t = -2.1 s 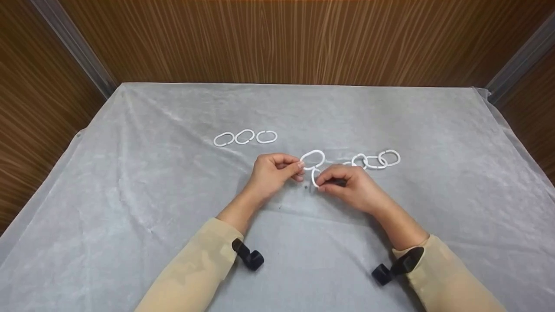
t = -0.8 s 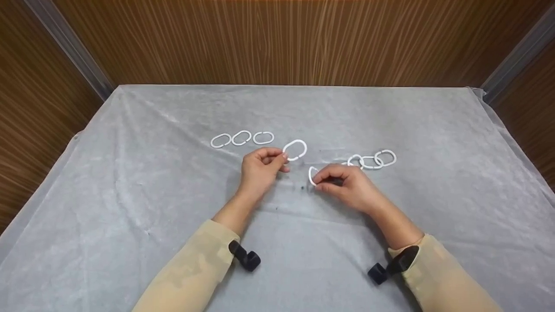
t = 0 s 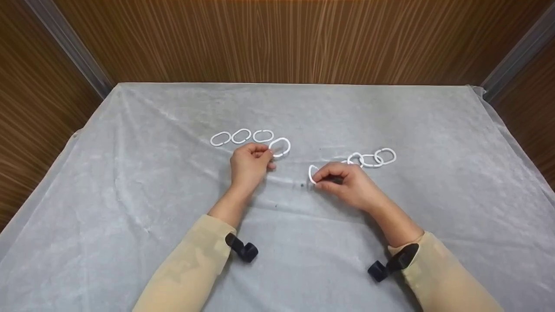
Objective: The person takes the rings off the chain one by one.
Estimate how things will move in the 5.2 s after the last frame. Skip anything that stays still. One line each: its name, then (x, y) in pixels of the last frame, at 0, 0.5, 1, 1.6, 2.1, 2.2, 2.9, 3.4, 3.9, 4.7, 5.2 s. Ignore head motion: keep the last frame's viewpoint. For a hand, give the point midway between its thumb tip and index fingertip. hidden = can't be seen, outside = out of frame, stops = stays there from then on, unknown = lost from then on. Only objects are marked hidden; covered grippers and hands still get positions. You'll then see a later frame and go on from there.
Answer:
white plastic oval ring: (313, 175) (313, 175) (313, 174) (313, 173) (314, 174) (314, 174) (313, 175) (313, 176) (313, 171) (307, 161) (306, 161)
left hand: (277, 149) (278, 150) (277, 148) (302, 159) (312, 170) (313, 171) (313, 174) (312, 176) (309, 171) (303, 162) (302, 161)
right hand: (319, 182) (319, 182) (319, 182) (320, 180) (321, 180) (320, 180) (319, 182) (318, 182) (323, 173) (328, 164) (330, 164)

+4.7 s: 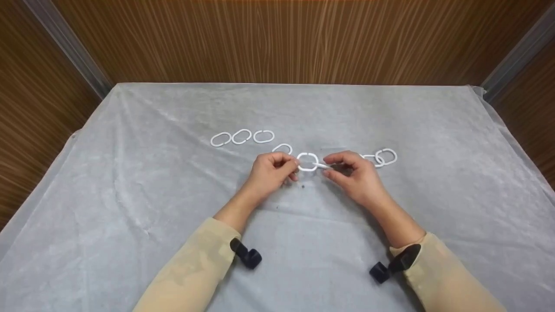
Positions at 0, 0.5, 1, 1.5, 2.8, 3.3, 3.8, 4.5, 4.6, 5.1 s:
white plastic oval ring: (308, 162) (307, 162) (306, 160) (305, 159) (308, 167) (308, 170) stops

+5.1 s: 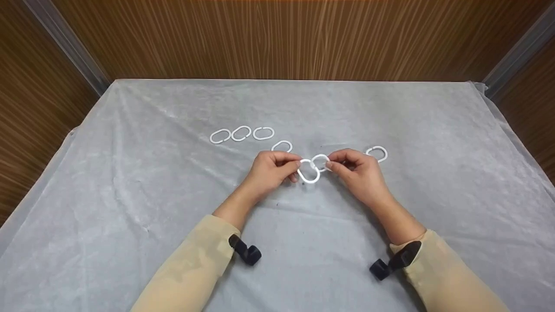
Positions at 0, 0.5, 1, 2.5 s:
white plastic oval ring: (308, 171) (308, 171) (308, 172) (302, 158)
left hand: (306, 161) (306, 162) (306, 162) (299, 150)

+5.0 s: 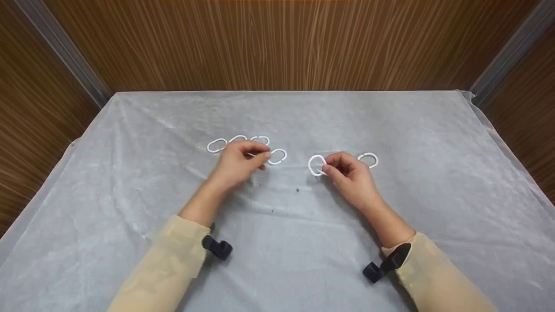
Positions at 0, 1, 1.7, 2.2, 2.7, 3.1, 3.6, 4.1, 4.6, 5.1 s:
white plastic oval ring: (318, 166) (313, 169) (311, 175) (310, 176) (309, 178) (307, 172) (304, 168) stops
chain of white plastic rings: (360, 160) (357, 161) (353, 162) (353, 162) (352, 162) (354, 162) (353, 162) (352, 162) (345, 163) (343, 162)
left hand: (274, 152) (304, 167) (306, 170) (307, 172) (306, 174) (302, 170) (299, 167) stops
right hand: (328, 164) (325, 167) (321, 170) (320, 171) (320, 172) (323, 167) (323, 166) (324, 168) stops

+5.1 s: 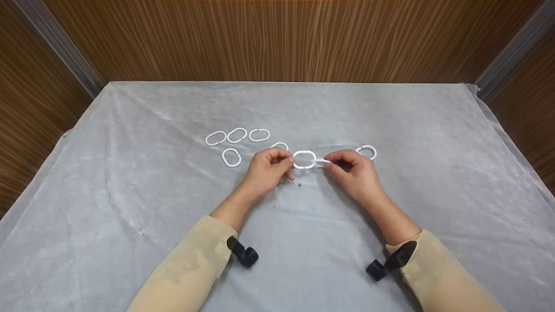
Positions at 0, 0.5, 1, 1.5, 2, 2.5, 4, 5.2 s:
chain of white plastic rings: (347, 157) (345, 157) (344, 157) (340, 157) (339, 158) stops

